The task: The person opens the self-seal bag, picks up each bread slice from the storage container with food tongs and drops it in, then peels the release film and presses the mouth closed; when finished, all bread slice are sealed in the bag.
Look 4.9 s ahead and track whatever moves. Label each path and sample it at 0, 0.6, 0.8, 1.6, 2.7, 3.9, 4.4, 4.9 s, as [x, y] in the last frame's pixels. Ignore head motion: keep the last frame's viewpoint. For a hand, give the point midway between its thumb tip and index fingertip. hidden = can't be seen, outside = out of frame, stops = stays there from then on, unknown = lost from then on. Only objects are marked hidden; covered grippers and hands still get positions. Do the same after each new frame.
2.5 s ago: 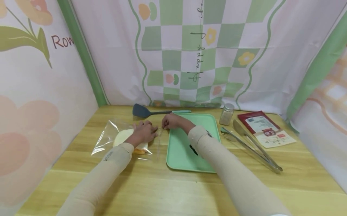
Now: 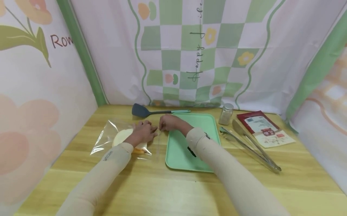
thin clear release film strip: [158, 145] [158, 145] [158, 144] [158, 145] [158, 144] [162, 144] [169, 153] [180, 161]
right hand: [168, 130] [168, 128] [169, 128] [171, 129] [171, 129] [181, 142] [192, 156] [205, 164]

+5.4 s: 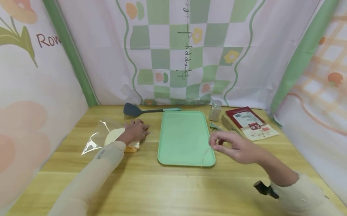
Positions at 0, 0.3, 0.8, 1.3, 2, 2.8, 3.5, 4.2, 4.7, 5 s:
clear self-seal bag with bread slices: [117, 138] [117, 138] [117, 138] [117, 138] [124, 139] [126, 139] [127, 138] [129, 138] [157, 129] [173, 143]
thin clear release film strip: [205, 155] [229, 155] [229, 161] [230, 171] stops
left hand: [157, 129] [157, 128] [157, 129] [157, 128] [154, 120] [153, 123] [154, 123] [140, 110] [134, 103] [141, 102]
right hand: [221, 150] [242, 149] [247, 149] [239, 138] [201, 135] [157, 147] [147, 158] [163, 147] [191, 125] [213, 113]

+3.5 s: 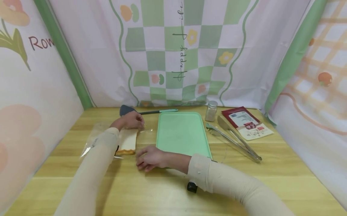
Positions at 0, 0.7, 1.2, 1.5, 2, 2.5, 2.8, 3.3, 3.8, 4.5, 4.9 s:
clear self-seal bag with bread slices: [124, 140] [125, 140] [153, 131] [169, 144] [187, 132] [196, 148] [195, 139] [198, 146] [195, 149] [196, 148] [198, 152]
left hand: [150, 125] [136, 111] [130, 105] [137, 104] [156, 112] [165, 121] [169, 121] [170, 122] [164, 114] [168, 122] [169, 126]
right hand: [144, 160] [159, 148] [187, 125] [208, 113] [230, 115] [238, 115] [236, 118] [239, 115] [243, 116] [237, 118] [241, 123]

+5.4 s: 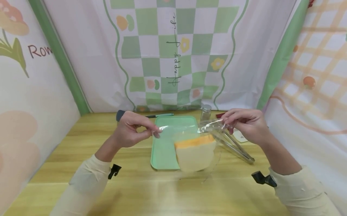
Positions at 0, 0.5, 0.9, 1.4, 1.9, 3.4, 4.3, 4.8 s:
clear self-seal bag with bread slices: [192, 150] [191, 149] [190, 149] [188, 147] [185, 141] [190, 138] [165, 146] [142, 149]
left hand: [162, 130] [161, 131] [160, 131] [165, 127] [161, 123] [169, 120] [139, 128] [111, 138]
right hand: [234, 122] [235, 121] [231, 122] [223, 124] [224, 120] [222, 115] [197, 121] [175, 129]

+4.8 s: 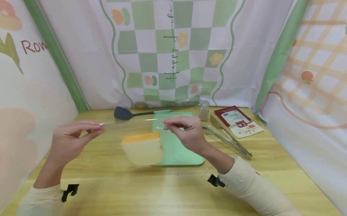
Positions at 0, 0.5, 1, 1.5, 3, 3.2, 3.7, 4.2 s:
clear self-seal bag with bread slices: [139, 146] [123, 149] [115, 154] [118, 153] [128, 147] [128, 147] [125, 144] [125, 144]
left hand: [107, 135] [84, 137] [76, 132] [81, 136] [116, 126] [112, 130] [114, 125] [110, 146]
right hand: [172, 126] [157, 134] [151, 131] [151, 129] [153, 120] [153, 123] [153, 122] [150, 139]

